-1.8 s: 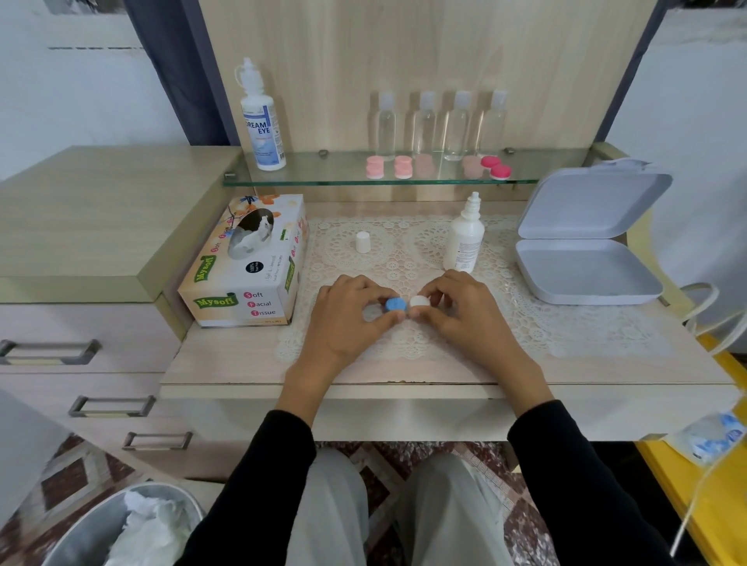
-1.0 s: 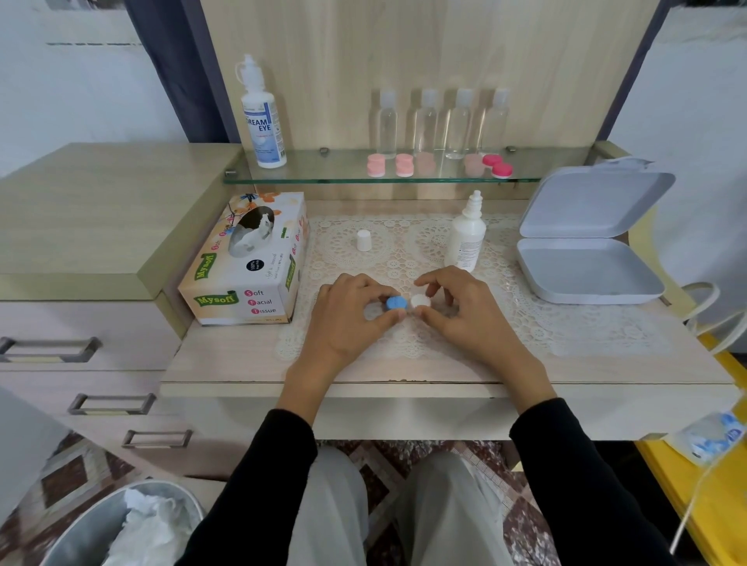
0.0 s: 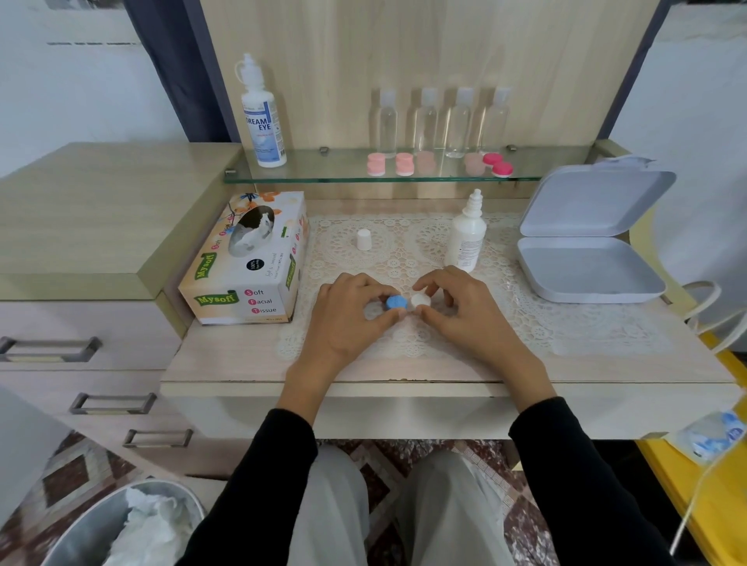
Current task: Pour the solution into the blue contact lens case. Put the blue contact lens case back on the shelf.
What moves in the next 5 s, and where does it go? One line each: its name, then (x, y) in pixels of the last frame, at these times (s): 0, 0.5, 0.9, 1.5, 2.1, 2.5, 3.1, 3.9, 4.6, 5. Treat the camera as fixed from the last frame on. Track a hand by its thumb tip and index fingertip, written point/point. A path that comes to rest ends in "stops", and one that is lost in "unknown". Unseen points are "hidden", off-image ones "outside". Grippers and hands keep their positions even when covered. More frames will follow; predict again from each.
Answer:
blue and white contact lens case: (409, 302) (409, 302) (409, 302) (408, 302) (409, 302) (408, 302) (409, 302) (409, 301) (444, 199) (459, 149)
white lens case cap: (420, 299) (421, 300) (421, 299) (420, 300) (421, 300) (419, 301) (419, 301) (420, 302) (449, 208) (462, 154)
left hand: (410, 305)/(401, 292) (408, 305)/(401, 292) (411, 305)/(402, 291) (409, 306)/(401, 291) (409, 305)/(401, 292) (409, 305)/(401, 292) (411, 306)/(402, 293) (394, 303)/(389, 278) (384, 292)/(370, 261) (385, 290)/(370, 256)
right hand: (414, 307)/(415, 291) (414, 309)/(417, 297) (416, 306)/(417, 293) (412, 307)/(429, 303) (412, 307)/(418, 290) (415, 306)/(417, 301) (413, 309)/(420, 301) (413, 312)/(417, 300) (440, 213)/(456, 209) (460, 153)/(478, 151)

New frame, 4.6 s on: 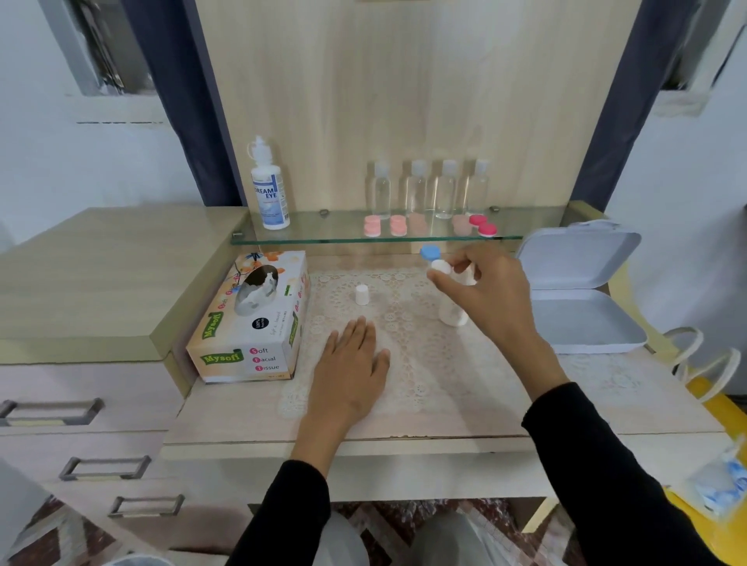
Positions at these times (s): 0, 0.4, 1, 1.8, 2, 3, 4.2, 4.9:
blue and white contact lens case: (435, 260) (447, 213) (439, 221) stops
white lens case cap: (440, 267) (450, 217) (446, 222) (441, 227) stops
transparent contact lens case: (462, 226) hidden hidden (460, 223) (460, 223) (411, 341) (404, 356) (404, 356)
pale pink lens case cap: (461, 219) hidden hidden (459, 218) (459, 218) (401, 339) (393, 353) (393, 352)
pale pink lens case cap: (463, 229) hidden hidden (461, 225) (461, 225) (423, 338) (415, 354) (415, 354)
left hand: (382, 345)/(368, 314) (383, 343)/(369, 310) (382, 348)/(369, 309) (383, 347)/(368, 309) (383, 346)/(369, 309) (397, 354)/(377, 315) (397, 355)/(390, 352) (394, 352)/(400, 329)
right hand: (433, 272)/(447, 268) (448, 216)/(464, 214) (430, 223)/(457, 217) (453, 229)/(476, 232) (459, 228)/(476, 233) (428, 341)/(412, 332) (428, 353)/(406, 339) (428, 354)/(406, 339)

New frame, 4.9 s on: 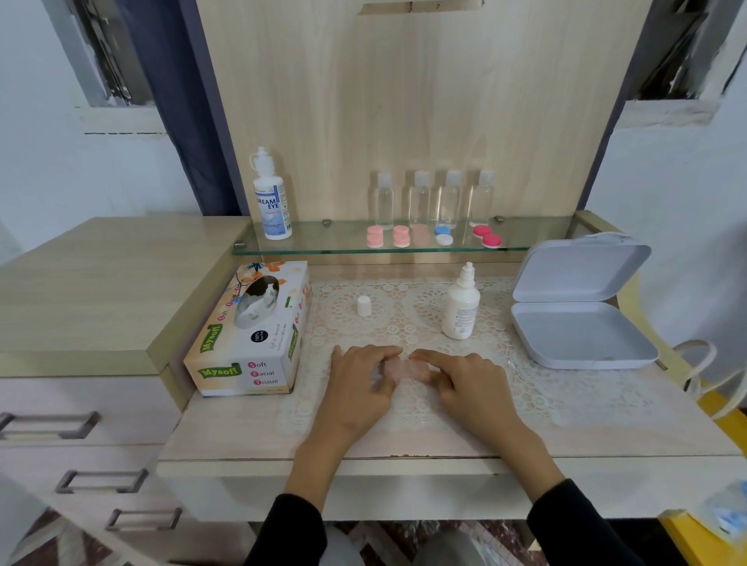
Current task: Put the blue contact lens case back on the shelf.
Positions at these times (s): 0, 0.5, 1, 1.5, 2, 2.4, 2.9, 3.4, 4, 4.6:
left hand: (395, 367)/(402, 343) (406, 374)/(400, 356) (400, 373)/(405, 353) (402, 375)/(406, 350) (398, 371)/(397, 355) (401, 373)/(398, 355) (403, 373)/(392, 356) (409, 374)/(390, 348) (397, 372)/(398, 350) (407, 373)/(392, 347)

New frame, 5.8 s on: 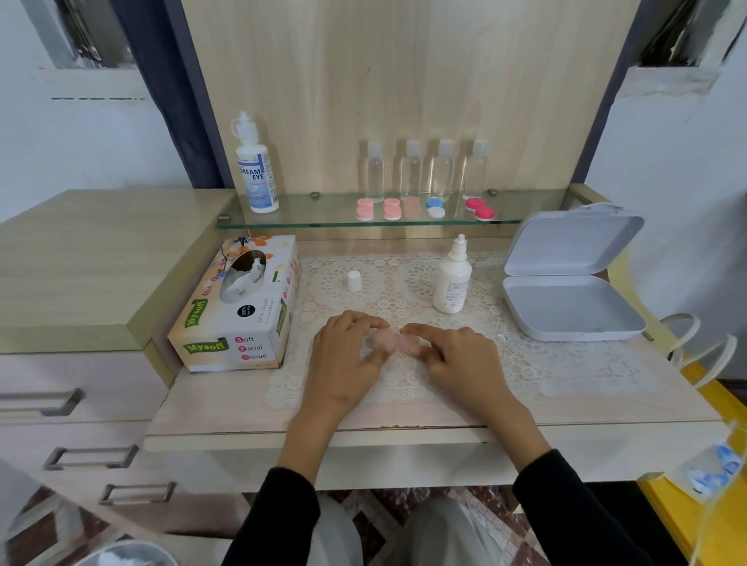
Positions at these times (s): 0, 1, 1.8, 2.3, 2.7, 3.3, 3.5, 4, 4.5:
pale pink lens case cap: (386, 338) (378, 316) stops
left hand: (388, 344)/(388, 324) (380, 320)/(380, 303) (396, 352)/(389, 330) (397, 350)/(389, 332) (396, 351)/(389, 332) (408, 352)/(391, 332) (400, 351)/(389, 331) stops
right hand: (420, 345)/(402, 328) (422, 345)/(400, 327) (402, 348)/(411, 331) (405, 344)/(403, 335) (405, 347)/(405, 340) (398, 343)/(413, 324) (397, 341)/(419, 335) (399, 341)/(413, 326) (403, 344)/(407, 325)

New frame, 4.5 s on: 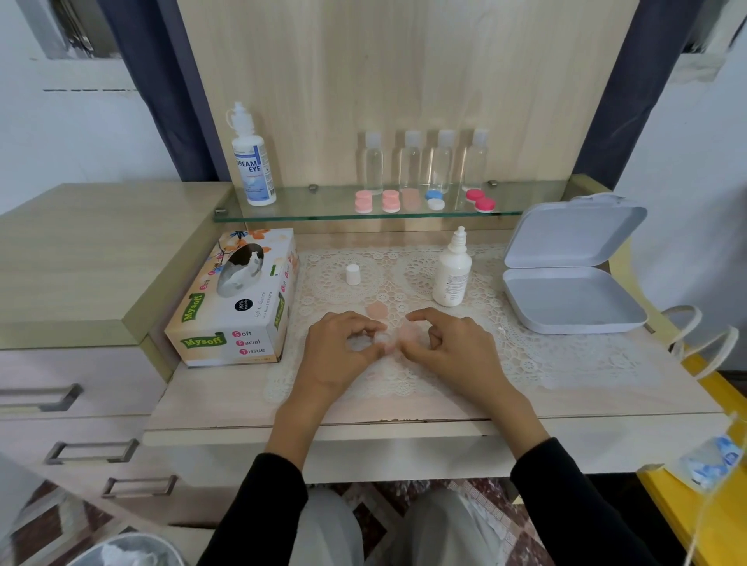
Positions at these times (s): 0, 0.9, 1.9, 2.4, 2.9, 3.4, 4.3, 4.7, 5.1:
transparent contact lens case: (394, 338) (395, 338) (394, 339) (392, 338) (393, 337) (397, 335) (548, 296) (562, 293) (561, 298)
pale pink lens case cap: (407, 333) (408, 334) (414, 321) (404, 308) stops
left hand: (397, 344)/(388, 324) (397, 345)/(388, 324) (394, 345)/(388, 323) (393, 344)/(387, 323) (396, 341)/(386, 319) (371, 329)/(355, 294) stops
right hand: (402, 338)/(406, 318) (398, 344)/(402, 327) (414, 327)/(408, 309) (406, 305)/(404, 287) (403, 343)/(405, 321) (406, 339)/(411, 324) (541, 297)/(551, 288) (559, 304)/(564, 285) (566, 308)/(561, 293)

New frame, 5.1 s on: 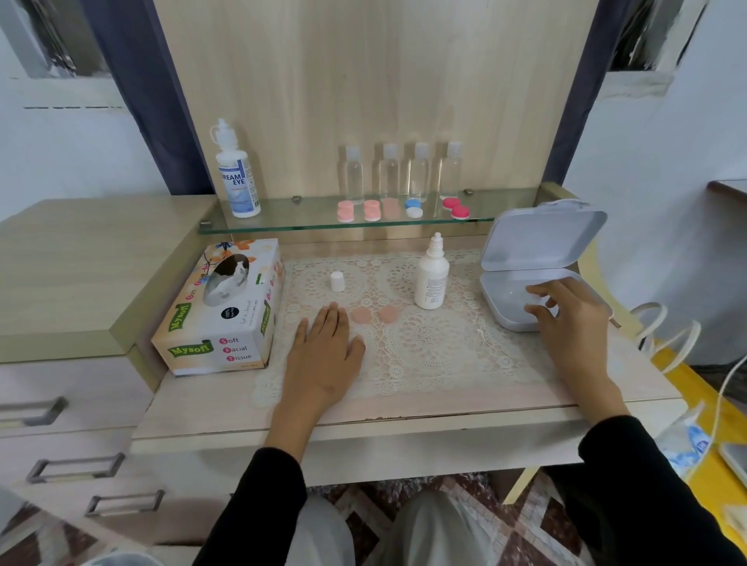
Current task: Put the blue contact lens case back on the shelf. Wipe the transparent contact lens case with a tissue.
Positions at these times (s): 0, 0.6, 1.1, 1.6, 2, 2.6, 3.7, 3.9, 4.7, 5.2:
transparent contact lens case: (533, 298) (531, 298) (520, 293) (392, 342) (386, 342) stops
white tissue: (228, 281) (228, 281) (228, 281) (228, 281) (228, 281) hidden (277, 266) (315, 274) (360, 321) (372, 346)
left hand: (354, 332)/(338, 300) (355, 332)/(339, 301) (356, 331)/(340, 301) (347, 328)/(345, 306) (341, 325)/(347, 306) (226, 259)/(235, 246) (256, 233)/(254, 217) (295, 273)/(310, 242) (338, 313)/(350, 308) (371, 345)/(377, 335)
right hand: (538, 307)/(533, 292) (532, 306)/(533, 292) (518, 298)/(533, 295) (400, 346)/(402, 334) (386, 353)/(397, 327) (389, 350)/(390, 336) stops

